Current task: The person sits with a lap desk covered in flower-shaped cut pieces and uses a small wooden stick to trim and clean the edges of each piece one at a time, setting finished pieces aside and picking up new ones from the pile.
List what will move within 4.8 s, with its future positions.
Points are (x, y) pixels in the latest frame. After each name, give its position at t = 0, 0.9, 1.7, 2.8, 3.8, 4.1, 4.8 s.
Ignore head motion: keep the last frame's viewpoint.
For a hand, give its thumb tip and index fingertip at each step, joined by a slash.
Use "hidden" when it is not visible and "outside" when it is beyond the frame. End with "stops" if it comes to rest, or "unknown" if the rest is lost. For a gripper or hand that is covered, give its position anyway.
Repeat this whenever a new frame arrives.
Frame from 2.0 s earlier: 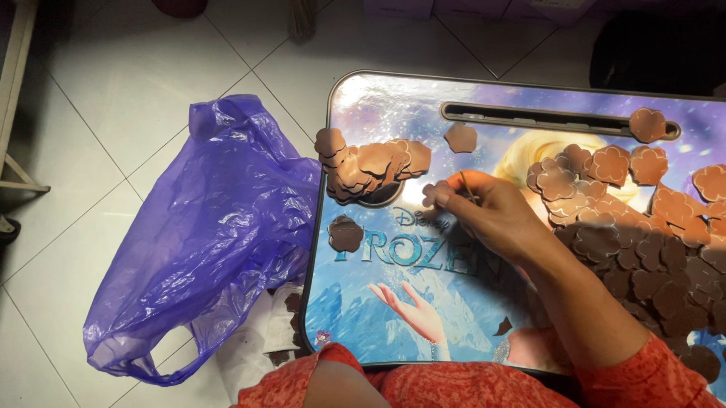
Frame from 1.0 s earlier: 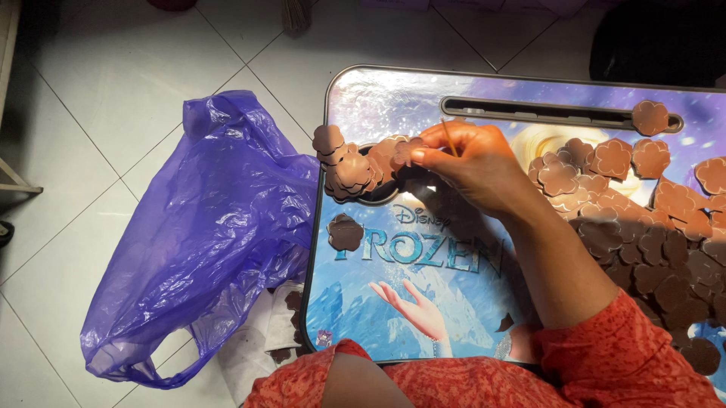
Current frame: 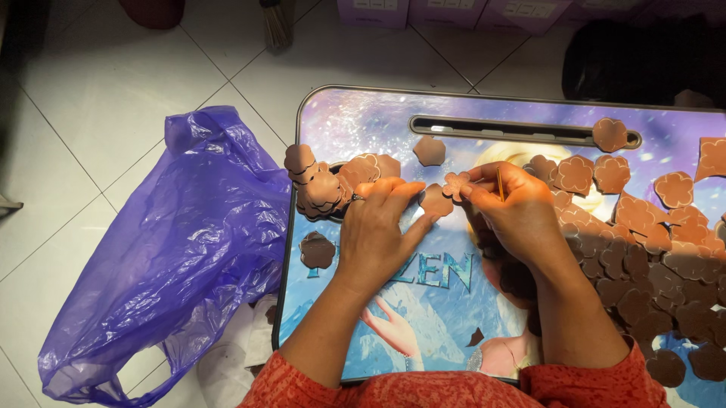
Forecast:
thin wooden stick: (500, 185) (482, 188) (477, 190) (489, 188) (483, 191) (483, 192) (503, 184)
small pale flower-shaped template: (456, 186) (440, 197) (438, 198) (445, 197) stops
left hand: (431, 219)/(420, 187) (436, 217)/(425, 191) (417, 207)/(415, 189) (437, 208)/(427, 192) (438, 209)/(428, 191) (440, 210)/(426, 190) (445, 225)/(444, 211)
right hand: (467, 185)/(467, 180) (451, 191)/(451, 179) (448, 193)/(449, 181) (463, 200)/(463, 184) (462, 199)/(462, 185) (461, 198)/(462, 184) (509, 167)/(491, 175)

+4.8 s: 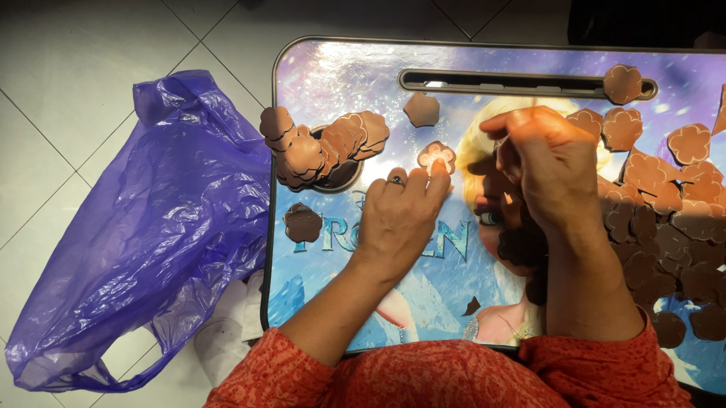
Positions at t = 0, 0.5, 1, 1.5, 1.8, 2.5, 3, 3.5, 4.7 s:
thin wooden stick: (501, 141) (474, 168) (461, 170) (461, 170) (461, 171) (465, 172) (461, 177) (466, 159) (470, 151)
left hand: (437, 189)/(436, 174) (435, 201)/(435, 182) (429, 203)/(429, 183) (428, 203)/(430, 181) (429, 203)/(431, 178) (432, 205)/(432, 173) (431, 207)/(431, 179) (430, 209)/(428, 174) (443, 202)/(429, 175)
right hand: (508, 121)/(488, 132) (448, 165)/(450, 167) (436, 169)/(439, 166) (436, 170)/(441, 166) (437, 168)/(441, 166) (439, 170)/(443, 168) (438, 179)/(442, 175) (439, 155)/(440, 158) (444, 147)/(446, 148)

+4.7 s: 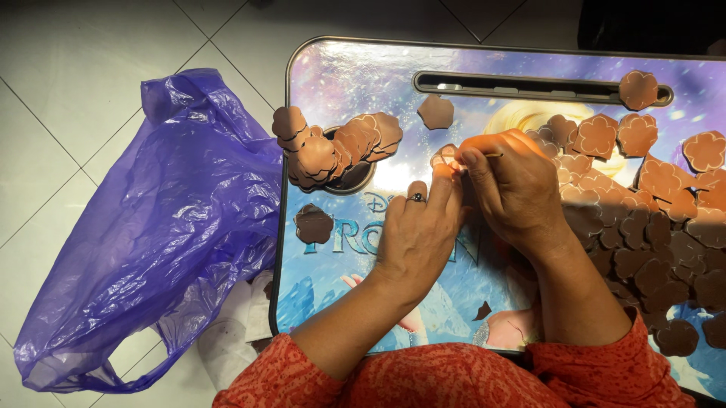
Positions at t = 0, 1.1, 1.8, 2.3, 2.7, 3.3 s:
thin wooden stick: (490, 155) (502, 154) (499, 165) (492, 168) (490, 171) (487, 174)
left hand: (459, 207)/(445, 179) (465, 205)/(459, 158) (443, 181)/(460, 163) (446, 181)/(460, 164) (446, 182)/(456, 168) (446, 182)/(455, 167)
right hand: (464, 151)/(466, 152) (487, 150)/(490, 152) (478, 165)/(483, 171) (468, 171)/(474, 171) (465, 175)/(470, 176) (463, 176)/(470, 177)

